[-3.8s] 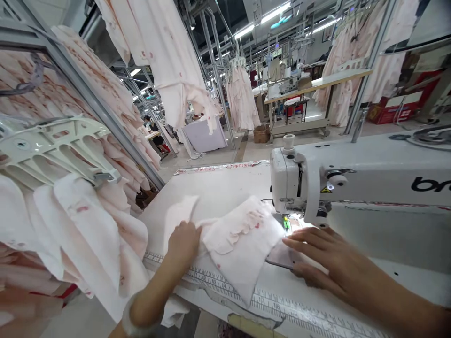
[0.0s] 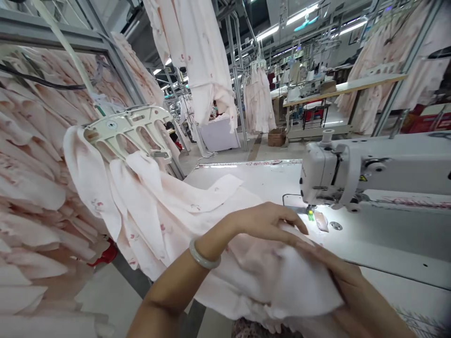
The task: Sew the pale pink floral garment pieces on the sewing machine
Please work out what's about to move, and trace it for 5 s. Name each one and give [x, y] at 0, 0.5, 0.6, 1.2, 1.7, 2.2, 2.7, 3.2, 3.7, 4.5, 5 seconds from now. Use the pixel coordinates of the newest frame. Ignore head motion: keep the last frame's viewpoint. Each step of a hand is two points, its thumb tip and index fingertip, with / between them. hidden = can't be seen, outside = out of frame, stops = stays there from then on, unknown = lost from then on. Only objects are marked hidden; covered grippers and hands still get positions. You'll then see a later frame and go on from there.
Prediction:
large pale pink floral garment: [208, 230] [237, 228] [238, 234] [224, 217] [232, 213] [229, 209] [225, 213] [227, 213] [228, 213] [235, 209] [235, 214]
left hand: [308, 248]/[310, 243] [279, 165]/[270, 179] [285, 182]/[275, 194] [307, 223]/[299, 218] [301, 221]/[301, 220] [309, 225]/[304, 228] [306, 223]/[304, 223] [305, 222]/[303, 223] [302, 217]/[301, 221] [313, 238]/[314, 231] [306, 250]/[318, 249]

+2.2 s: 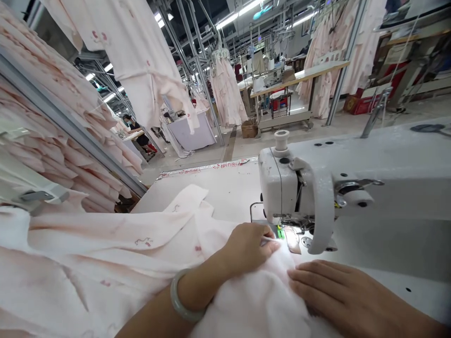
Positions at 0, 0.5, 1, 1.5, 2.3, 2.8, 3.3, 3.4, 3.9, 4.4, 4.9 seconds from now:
large pale pink floral garment: [162, 263] [161, 267] [163, 267] [163, 266] [160, 268] [159, 275] [158, 269] [157, 268] [157, 269] [145, 265] [143, 265]
left hand: [277, 246]/[272, 249] [274, 243]/[272, 242] [273, 240]/[271, 242] [270, 235]/[268, 241] [280, 275]/[282, 259] [274, 297]/[288, 287] [283, 288]/[294, 283] [281, 274]/[290, 269] [268, 293]/[280, 260] [257, 242]/[264, 241] [278, 254]/[268, 247]
right hand: [317, 291]/[288, 287] [311, 272]/[284, 261] [304, 273]/[287, 264] [307, 265]/[286, 260] [308, 290]/[310, 294] unknown

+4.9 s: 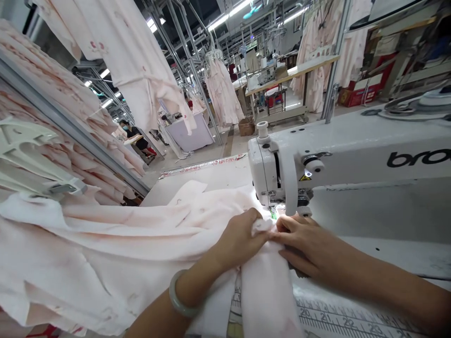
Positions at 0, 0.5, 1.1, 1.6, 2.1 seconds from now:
left hand: [271, 230]/[263, 227] [268, 248]/[275, 248] [270, 249]/[283, 243] [272, 220]/[266, 228] [272, 246]/[280, 239]
right hand: [277, 249]/[266, 244] [297, 284]/[281, 285] [302, 267]/[286, 276] [303, 260]/[276, 262] [297, 246]/[281, 246]

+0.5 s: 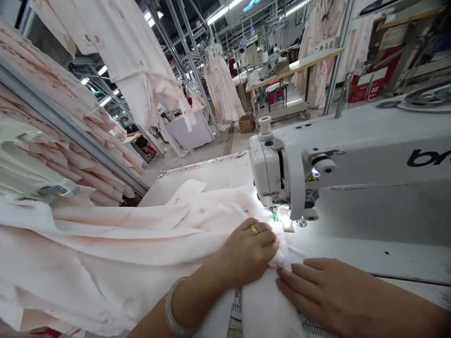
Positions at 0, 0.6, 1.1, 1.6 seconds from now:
left hand: [269, 249]/[277, 250] [271, 251]/[285, 244] [273, 220]/[268, 228] [273, 248]/[282, 240]
right hand: [301, 291]/[283, 289] [306, 270]/[288, 280] [306, 263]/[278, 265] [300, 249]/[283, 249]

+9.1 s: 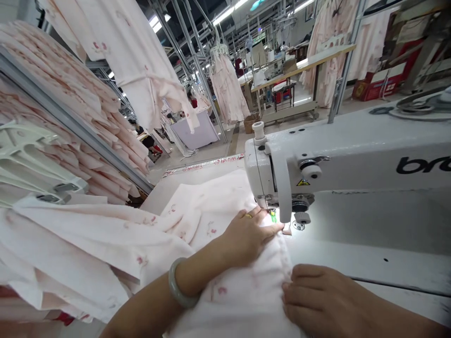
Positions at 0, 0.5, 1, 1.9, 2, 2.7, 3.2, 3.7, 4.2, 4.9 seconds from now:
left hand: [272, 235]/[282, 228] [279, 256]/[284, 245] [272, 238]/[276, 238] [272, 243]/[279, 240] [274, 254]/[284, 245] [266, 225]/[266, 224] [290, 270]/[278, 249] [262, 223]/[247, 236] [277, 241]/[263, 240] [277, 248]/[279, 249]
right hand: [293, 313]/outside [292, 307]/[300, 333] [286, 273]/[282, 290] [294, 275]/[294, 300] [293, 275]/[299, 303] [281, 243]/[287, 263] [290, 238]/[283, 244] [287, 242]/[275, 248] [293, 262]/[289, 273] [295, 271]/[302, 285]

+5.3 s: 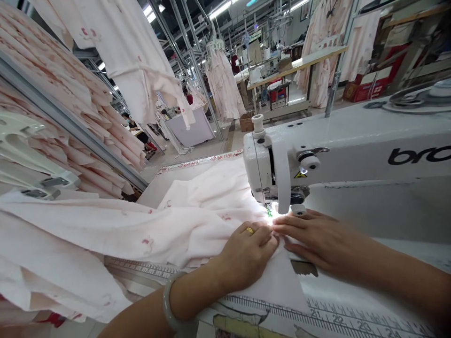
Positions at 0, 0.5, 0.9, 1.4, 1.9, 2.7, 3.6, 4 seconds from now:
left hand: [272, 245]/[277, 239] [263, 229]/[271, 227] [263, 225]/[269, 225] [256, 224]/[259, 226] [272, 253]/[270, 253] [271, 241]/[269, 240] [271, 238]/[266, 246] [270, 242]/[269, 243]
right hand: [285, 240]/[270, 231] [285, 231]/[271, 224] [282, 230]/[271, 225] [285, 254]/[272, 253] [291, 284]/[284, 295] [286, 254]/[280, 257] [284, 267]/[282, 272] [285, 268]/[282, 271]

